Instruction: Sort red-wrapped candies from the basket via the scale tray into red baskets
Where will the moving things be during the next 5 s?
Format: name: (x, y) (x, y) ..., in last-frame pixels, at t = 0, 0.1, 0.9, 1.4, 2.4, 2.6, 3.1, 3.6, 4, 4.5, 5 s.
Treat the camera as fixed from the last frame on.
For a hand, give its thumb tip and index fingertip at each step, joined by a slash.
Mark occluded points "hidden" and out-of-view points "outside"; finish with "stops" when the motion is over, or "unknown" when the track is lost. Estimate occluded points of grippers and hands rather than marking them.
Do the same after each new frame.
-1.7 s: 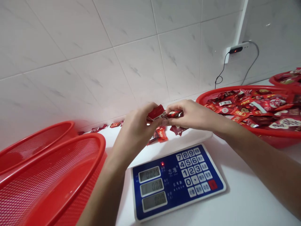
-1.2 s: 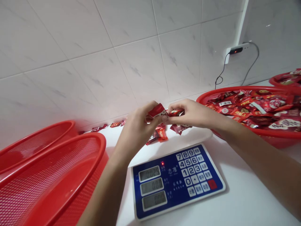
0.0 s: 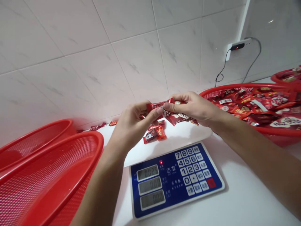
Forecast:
red candy with white label: (160, 109) (160, 108) (146, 128) stops
dark red candy with cream label: (178, 118) (178, 118) (175, 117) (174, 118) (159, 116) (155, 119) (160, 110) (155, 103) (155, 106) (158, 107) (161, 110)
left hand: (167, 108)/(162, 118) (167, 109)/(162, 119) (153, 121)/(152, 123) (174, 117)/(169, 116) (158, 115)/(158, 114) (165, 123)/(161, 119) (163, 118)/(158, 103) (153, 105)/(153, 108) (158, 107)/(156, 113) (164, 106)/(161, 106) (167, 110)/(163, 110)
right hand: (157, 107)/(167, 112) (157, 107)/(166, 112) (163, 111)/(160, 109) (160, 105)/(160, 105) (159, 119)/(162, 119) (158, 122)/(161, 122) (160, 109)/(172, 115) (163, 97)/(168, 110) (157, 106)/(154, 109) (158, 103)/(160, 115) (157, 110)/(163, 119)

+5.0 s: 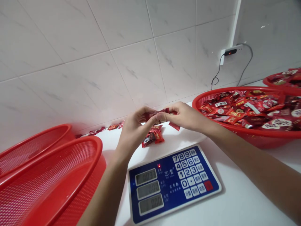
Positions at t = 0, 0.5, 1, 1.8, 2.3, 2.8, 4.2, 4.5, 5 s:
dark red candy with cream label: (158, 116) (163, 129) (167, 130) (167, 130) (167, 130) (167, 130) (167, 130) hidden hidden
pink and white candy: hidden hidden hidden hidden hidden hidden (151, 115) (169, 130) (169, 130)
dark red square candy packet: hidden hidden hidden hidden (220, 83) hidden (168, 91) (185, 77) (177, 82)
narrow dark red and white candy: hidden hidden hidden hidden hidden hidden (171, 97) (187, 86) (181, 89)
left hand: (164, 115)/(160, 115) (163, 126)/(164, 127) (151, 112)/(150, 112) (145, 111)/(144, 111) (145, 109)/(143, 112) (153, 112)/(150, 116) (149, 110)/(146, 114) (142, 115)/(137, 118) (136, 100)/(137, 107)
right hand: (154, 116)/(160, 123) (167, 103)/(163, 102) (172, 96)/(168, 95) unknown

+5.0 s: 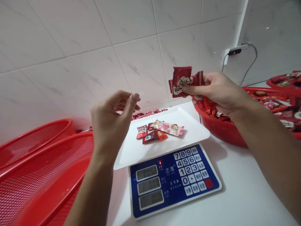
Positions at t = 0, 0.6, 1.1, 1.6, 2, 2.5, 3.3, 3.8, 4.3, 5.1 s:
small pile of red candies: (153, 136) (153, 136) (153, 136) (153, 136) (153, 136) (153, 136) (153, 136) (153, 136) (159, 129) (154, 127)
dark red square candy packet: (182, 79) (157, 113) (137, 105) (137, 104) (140, 110) (132, 108) (142, 104) (171, 98) (187, 85) (179, 100)
narrow dark red and white candy: (186, 86) (170, 108) (165, 112) (163, 110) (152, 112) (154, 126) (154, 126) hidden hidden hidden
left hand: (140, 95)/(141, 102) (163, 112)/(161, 114) (146, 101)/(140, 107) (150, 104)/(144, 104) (154, 115)/(148, 110) (144, 111)/(141, 110) (151, 106)/(149, 96) (167, 118)/(155, 98) (171, 131)/(167, 124) (166, 132)/(161, 125)
right hand: (178, 89)/(185, 89) (162, 122)/(164, 119) (165, 116)/(168, 118) (161, 115)/(163, 116) (166, 108)/(165, 107) (169, 103)/(168, 103) (159, 111)/(159, 105) (169, 96)/(172, 93) (185, 83)/(188, 80) (179, 99)/(179, 96)

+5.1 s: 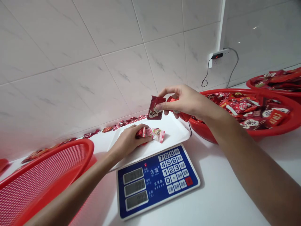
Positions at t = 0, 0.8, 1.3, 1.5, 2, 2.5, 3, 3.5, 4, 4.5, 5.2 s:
pink and white candy: (154, 134) (121, 152) (84, 172) (62, 184) stops
dark red square candy packet: (156, 108) (152, 119) (144, 120) (141, 118) (137, 128) (135, 125) (138, 126) (141, 127) (142, 127) (140, 129) (139, 131)
right hand: (155, 108)/(156, 104) (150, 118)/(153, 117) (144, 116)/(145, 117) (142, 118)/(144, 116) (139, 127)/(141, 126) (135, 117)/(142, 130) (139, 125)/(143, 128) (141, 123)/(149, 125) (143, 129)/(146, 130) (142, 131)/(146, 132) (142, 130)/(148, 133)

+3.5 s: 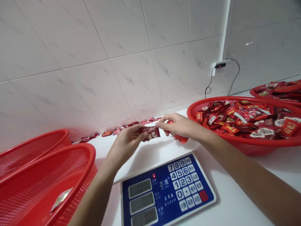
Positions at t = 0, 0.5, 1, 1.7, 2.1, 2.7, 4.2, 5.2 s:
dark red square candy packet: (150, 132) (151, 132) (149, 135) (150, 137) (149, 136) (148, 134) (151, 165) (152, 141)
left hand: (151, 132)/(152, 131) (150, 128)/(150, 135) (152, 128)/(150, 138) (154, 128)/(148, 139) (153, 127)/(149, 139) (148, 127)/(145, 139) (152, 150)/(143, 167) (144, 133)/(144, 134)
right hand: (152, 128)/(158, 130) (153, 134)/(156, 135) (152, 137)/(155, 138) (153, 136)/(158, 139) (153, 135)/(156, 139) (150, 129)/(161, 137) (158, 165)/(167, 162) (157, 115)/(160, 117)

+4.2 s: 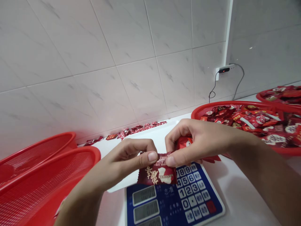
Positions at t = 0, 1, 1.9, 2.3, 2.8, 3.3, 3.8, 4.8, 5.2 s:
dark red square candy packet: (158, 171) (156, 145) stops
orange-red candy with gold lettering: hidden (181, 133) (146, 133) (149, 151) stops
red candy with white patch: hidden hidden (168, 123) (165, 133) (161, 136) stops
small red candy: hidden hidden (175, 134) (174, 137) (179, 123) (178, 124) (176, 120) (164, 159) (164, 159)
left hand: (159, 155)/(150, 173) (149, 138)/(149, 138) (151, 138)/(148, 146) (149, 140)/(145, 140) (147, 134)/(144, 137) (149, 135)/(146, 138) (148, 134)/(146, 137) (142, 134)/(142, 138) (143, 134)/(143, 137)
right hand: (166, 171)/(174, 169) (162, 119)/(165, 121) (162, 122)/(160, 117) (161, 125)/(157, 120) (171, 108)/(163, 104) (171, 109)/(163, 106) (168, 110)/(161, 95) (221, 135)/(214, 135) (219, 118)/(213, 118)

